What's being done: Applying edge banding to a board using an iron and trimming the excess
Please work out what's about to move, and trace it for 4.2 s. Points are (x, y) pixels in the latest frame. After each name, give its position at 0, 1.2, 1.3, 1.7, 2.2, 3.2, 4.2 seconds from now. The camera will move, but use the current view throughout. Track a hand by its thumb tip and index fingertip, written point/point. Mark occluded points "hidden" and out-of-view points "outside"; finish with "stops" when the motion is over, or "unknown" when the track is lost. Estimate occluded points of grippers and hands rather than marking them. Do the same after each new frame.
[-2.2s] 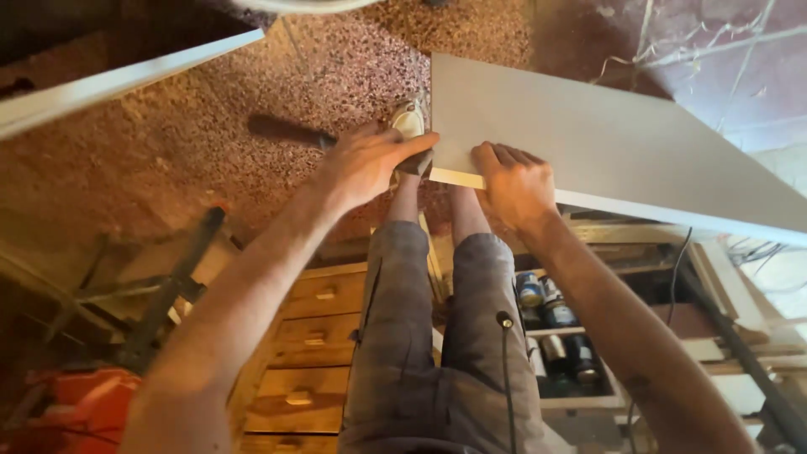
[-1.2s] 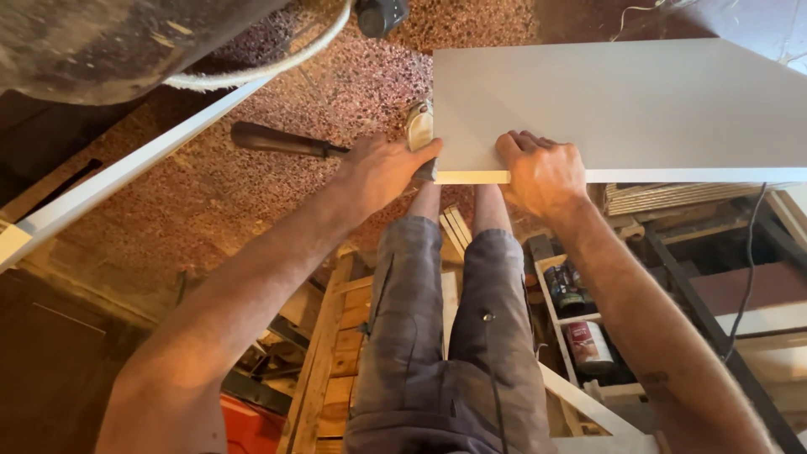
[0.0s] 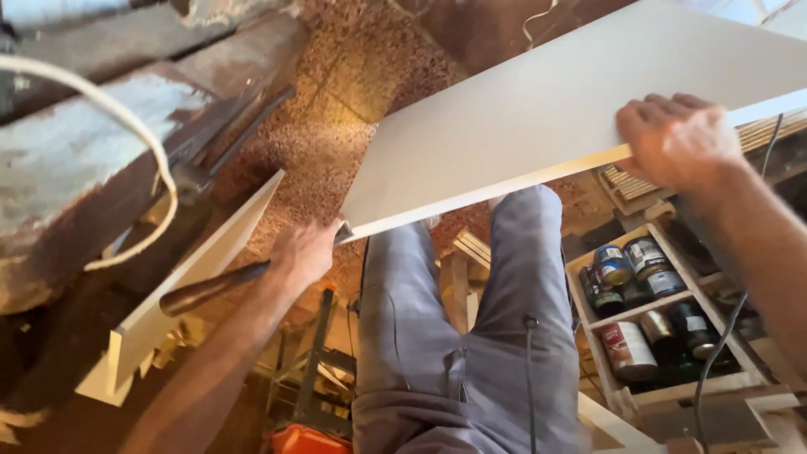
white laminated board: (555, 111) (691, 78) (746, 78) (799, 70) outside outside outside
chisel with dark wooden handle: (261, 269) (528, 197) (541, 188) (653, 154) (737, 92) outside outside
left hand: (322, 242)/(337, 219) (583, 168)/(585, 141) (592, 167)/(599, 141) (654, 165)/(649, 138) outside outside outside

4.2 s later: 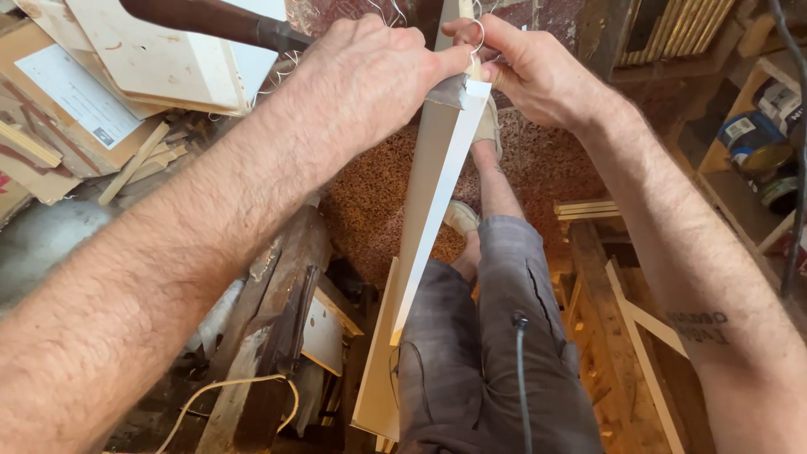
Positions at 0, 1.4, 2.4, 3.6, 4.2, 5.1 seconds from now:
white laminated board: (439, 158) (345, 234) (370, 355) (378, 312) (392, 261) (378, 286)
chisel with dark wooden handle: (303, 43) (315, 365) (435, 426) (414, 430) (391, 422) (379, 390)
left hand: (411, 84)/(448, 63) (320, 369)/(314, 344) (437, 430)/(430, 411) (417, 431)/(409, 419) (397, 422)/(381, 408) (396, 388)/(386, 369)
right hand: (471, 63)/(450, 31) (348, 358)/(338, 346) (392, 385)/(377, 354) (406, 343)/(420, 345) (413, 289)/(441, 284) (385, 305)/(403, 301)

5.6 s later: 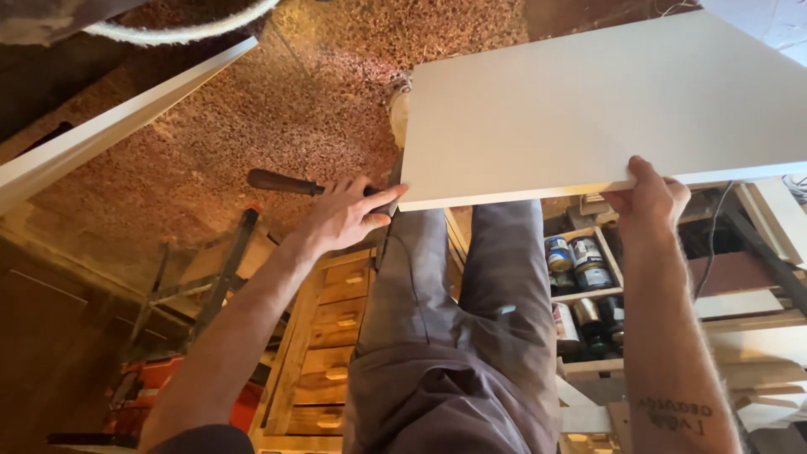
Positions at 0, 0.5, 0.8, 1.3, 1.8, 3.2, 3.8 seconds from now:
white laminated board: (599, 113) (606, 113) (631, 114) (685, 117) (760, 137) outside outside
chisel with dark wooden handle: (323, 190) (314, 204) (319, 217) (394, 211) (570, 208) hidden (705, 201)
left hand: (388, 219)/(406, 188) (402, 211)/(404, 180) (418, 212)/(403, 193) (484, 199)/(466, 179) (638, 194)/(604, 172) outside (755, 191)/(710, 165)
right hand: (635, 156)/(650, 176) (634, 155)/(649, 173) (640, 158)/(651, 165) (742, 149)/(718, 151) outside outside outside

